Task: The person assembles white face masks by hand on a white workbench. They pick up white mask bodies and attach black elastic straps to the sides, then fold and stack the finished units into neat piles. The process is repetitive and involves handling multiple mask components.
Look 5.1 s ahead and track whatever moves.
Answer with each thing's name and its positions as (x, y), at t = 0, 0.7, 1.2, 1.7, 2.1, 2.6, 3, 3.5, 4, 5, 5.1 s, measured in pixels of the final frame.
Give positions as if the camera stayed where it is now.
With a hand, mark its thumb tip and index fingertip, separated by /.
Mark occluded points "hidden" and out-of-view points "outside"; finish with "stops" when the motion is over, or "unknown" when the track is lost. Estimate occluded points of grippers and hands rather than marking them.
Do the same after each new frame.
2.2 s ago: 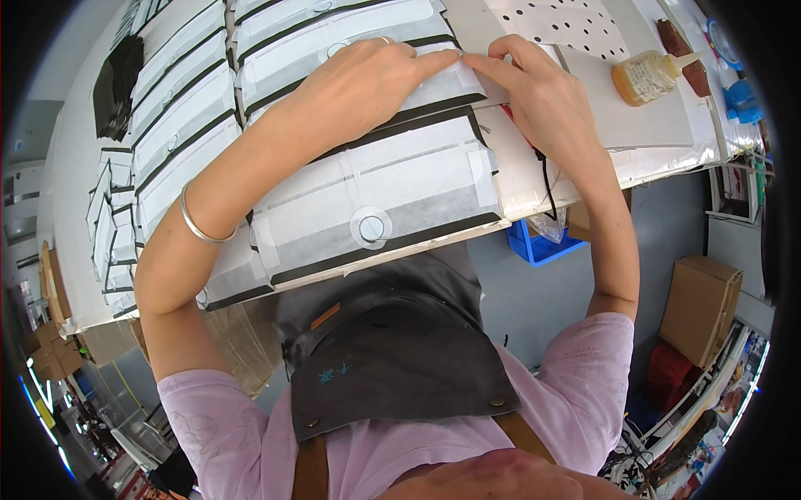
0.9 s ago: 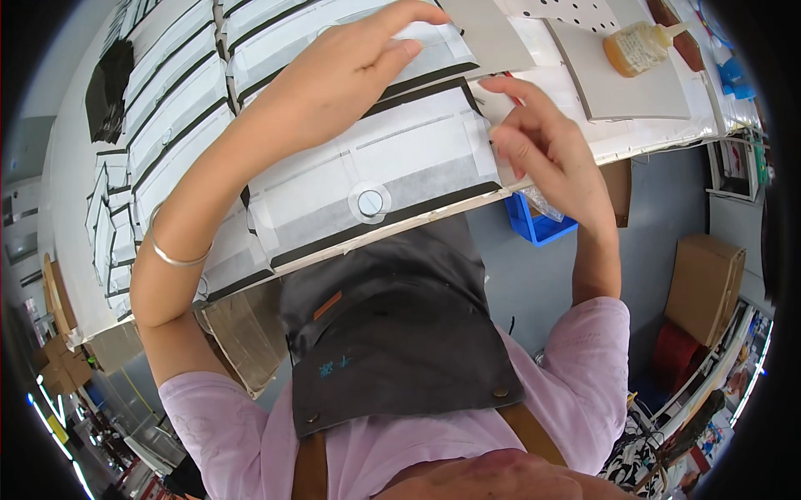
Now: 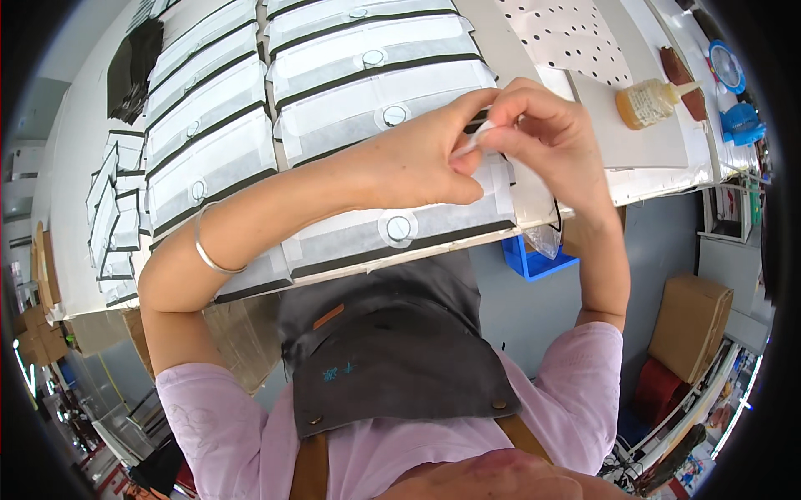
small white tape strip: (473, 141) (459, 31) (458, 34) hidden hidden hidden hidden hidden hidden hidden hidden
small white tape strip: hidden hidden hidden hidden (540, 76) (549, 71) (562, 71) (571, 56) (516, 0) outside outside
small white tape strip: hidden hidden hidden hidden hidden hidden (552, 72) (506, 57) hidden hidden hidden
left hand: (470, 191)/(497, 121) (449, 104)/(454, 43) (460, 106)/(462, 43) (468, 67)/(461, 29) (463, 69)/(457, 28) (468, 65)/(471, 25) (554, 83)/(546, 57) (502, 52)/(491, 48) outside/(363, 3) (428, 29)/(417, 32) (417, 49)/(407, 52)
right hand: (484, 136)/(487, 128) (463, 27)/(471, 21) (462, 28)/(472, 25) (499, 16)/outside (554, 89)/(557, 78) (568, 78)/(571, 81) (579, 77)/(572, 53) (579, 59)/(581, 52) outside outside outside

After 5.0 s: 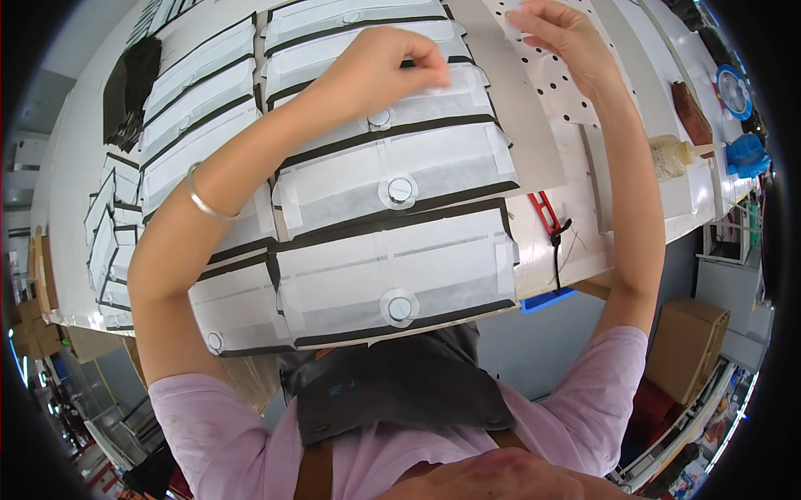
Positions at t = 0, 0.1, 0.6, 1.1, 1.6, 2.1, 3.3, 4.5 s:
small white tape strip: (511, 25) (493, 38) (453, 32) (451, 39) (453, 43) (453, 43) hidden hidden
small white tape strip: hidden hidden (445, 110) (446, 111) (436, 96) (430, 90) (424, 3) hidden
left hand: (443, 79)/(430, 80) (430, 103)/(418, 103) (456, 110)/(440, 106) (460, 113)/(442, 107) (450, 98)/(434, 95) (443, 92)/(430, 87) (414, 21)/(415, 10) (421, 20)/(419, 15)
right hand: (509, 18)/(513, 22) (495, 27)/(493, 31) (451, 26)/(458, 33) (447, 31)/(454, 34) (473, 26)/(472, 21) (506, 74)/(465, 53) (435, 0)/(441, 5) outside

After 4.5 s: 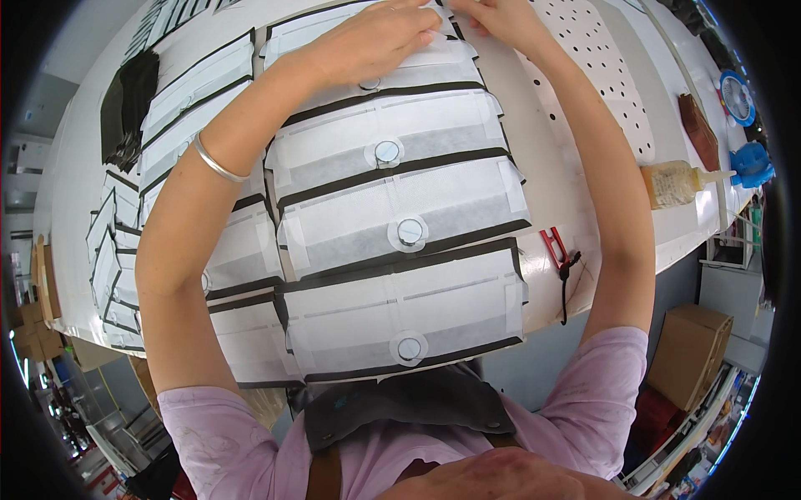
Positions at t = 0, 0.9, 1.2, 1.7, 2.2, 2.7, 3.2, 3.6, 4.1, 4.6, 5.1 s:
white black-edged panel with round snap: (198, 189) (198, 189) (198, 189) (198, 189) (198, 189) (198, 189) (198, 189) (198, 189) (198, 189) (210, 177) (73, 264)
white black-edged panel with round snap: (190, 131) (190, 131) (190, 131) (190, 131) (190, 131) (190, 131) (188, 134) (183, 145) (205, 135) (205, 86) (199, 90)
white black-edged panel with round snap: (195, 85) (195, 85) (195, 85) (195, 85) (195, 85) (203, 77) (191, 81) (175, 94) (208, 92) (215, 35) (251, 41)
left hand: (428, 39)/(425, 32) outside (567, 244)/(559, 243) (571, 243)/(593, 216) (156, 212)/(156, 179) (166, 147)/(168, 149) (168, 150)/(167, 144) (155, 152)/(162, 148) (164, 151)/(151, 143) (207, 170)/(194, 128) (68, 236)/(58, 233)
right hand: (450, 2)/(449, 2) (500, 38)/(483, 17) (515, 82)/(466, 43) (521, 55)/(480, 9) (248, 75)/(233, 56) (215, 72)/(208, 32) (208, 71)/(196, 49) (180, 68)/(176, 57) (222, 90)/(212, 62) (200, 26)/outside (225, 26)/(245, 12)

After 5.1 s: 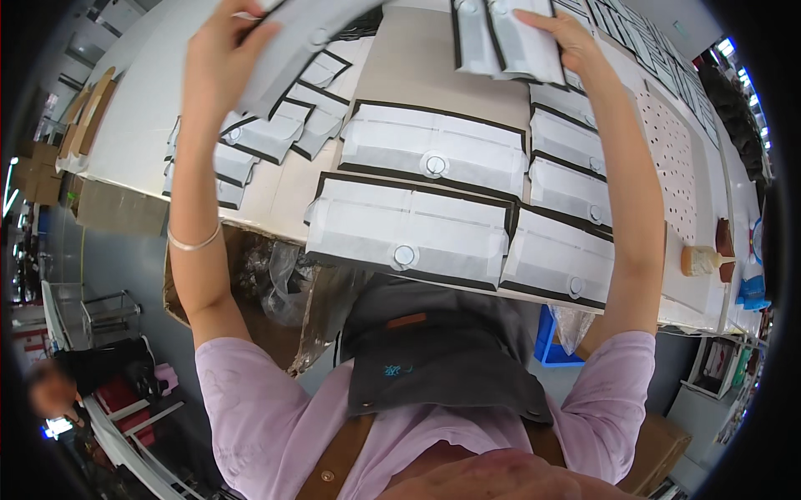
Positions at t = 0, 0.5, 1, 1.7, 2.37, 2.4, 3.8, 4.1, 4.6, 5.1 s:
white black-edged panel with round snap: (586, 79) (586, 79) (586, 79) (586, 79) (586, 79) (586, 79) (587, 62) (557, 36) (483, 54) (472, 50)
white black-edged panel with round snap: (298, 44) (201, 195) (224, 192) (475, 38) (460, 47) (460, 48) (445, 37) stops
white black-edged panel with round snap: (471, 35) (385, 48) stops
white black-edged panel with round snap: (523, 37) (438, 42) (437, 47) (415, 42) stops
left hand: (269, 28)/(254, 18) (167, 208)/(160, 185) (184, 211)/(175, 181) (373, 7)/outside (393, 89)/(383, 50) (391, 88)/(383, 51) (408, 90)/(387, 36) (379, 89)/(365, 43) (371, 84)/(364, 49) (457, 99)/(461, 70)
right hand: (511, 13)/(509, 11) (429, 40)/(439, 29) (438, 36)/(466, 11) (464, 0)/outside (460, 35)/(471, 26) (459, 36)/(471, 27) (596, 51)/(595, 31) (563, 16)/(565, 2) (493, 54)/(508, 26) (580, 98)/(578, 78)

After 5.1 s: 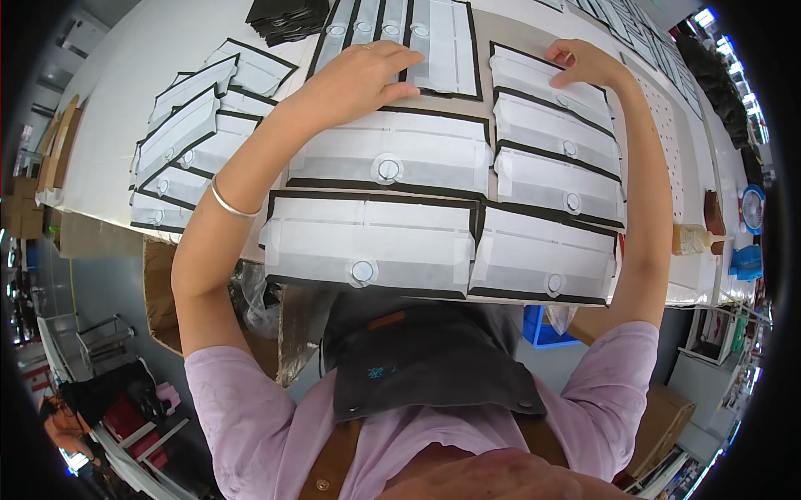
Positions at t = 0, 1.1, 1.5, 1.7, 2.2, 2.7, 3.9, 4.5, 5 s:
white black-edged panel with round snap: (547, 256) (547, 256) (547, 256) (547, 256) (547, 256) (547, 256) (538, 254) (573, 193) (537, 58)
white black-edged panel with round snap: (559, 132) (559, 132) (568, 141) (585, 123) (497, 49) (483, 55) stops
white black-edged panel with round snap: (551, 85) (470, 43) (466, 55) stops
white black-edged panel with round snap: (393, 150) (393, 150) (393, 150) (393, 150) (393, 150) (393, 150) (393, 150) (381, 148) (288, 97)
left hand: (414, 91)/(416, 59) (435, 98)/(430, 61) (434, 105)/(427, 68) (435, 108)/(429, 68) (440, 113)/(432, 67) (459, 132)/(451, 75) (408, 128)/(407, 68) (356, 130)/(335, 110) (227, 111)/(209, 114)
right hand: (553, 78)/(550, 56) (472, 35)/(488, 14) (555, 117)/(556, 94) (582, 96)/(595, 81) (494, 33)/(504, 23) (554, 139)/(550, 106) (566, 244)/(570, 208) (613, 187)/(619, 173) (552, 56)/(559, 48)

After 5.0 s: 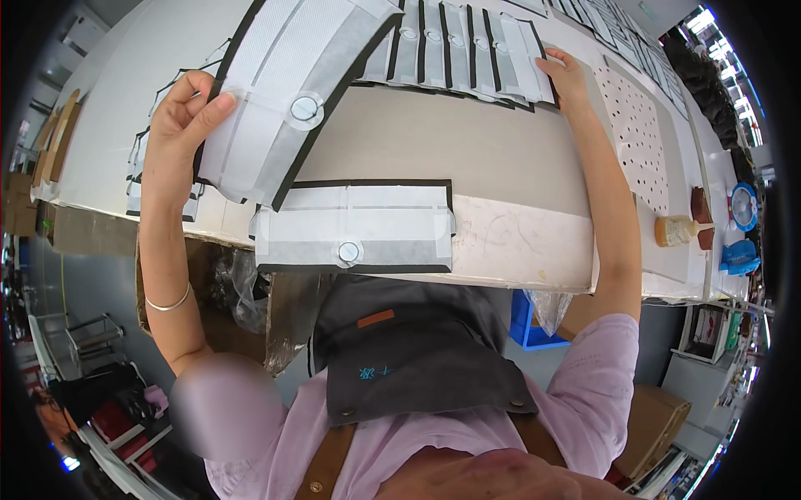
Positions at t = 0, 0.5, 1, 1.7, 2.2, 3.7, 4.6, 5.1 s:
white black-edged panel with round snap: (353, 226) (353, 226) (355, 227) (494, 78) (566, 62) (559, 80) (555, 97) (556, 85)
white black-edged panel with round snap: (285, 85) (474, 80) (541, 66) (548, 62) stops
left hand: (230, 96)/(213, 98) (458, 69)/(458, 41) (359, 213)/(352, 180) (497, 40)/(482, 38) (528, 22)/outside (454, 43)/(457, 26) (484, 62)/(488, 44) (531, 126)/(532, 98)
right hand: (535, 58)/(542, 50) (502, 58)/(496, 34) (542, 59)/(545, 56) (589, 66)/(603, 30) (590, 62)/(590, 58) (564, 85)/(571, 65) (552, 44)/(557, 48) (570, 69)/(582, 50)

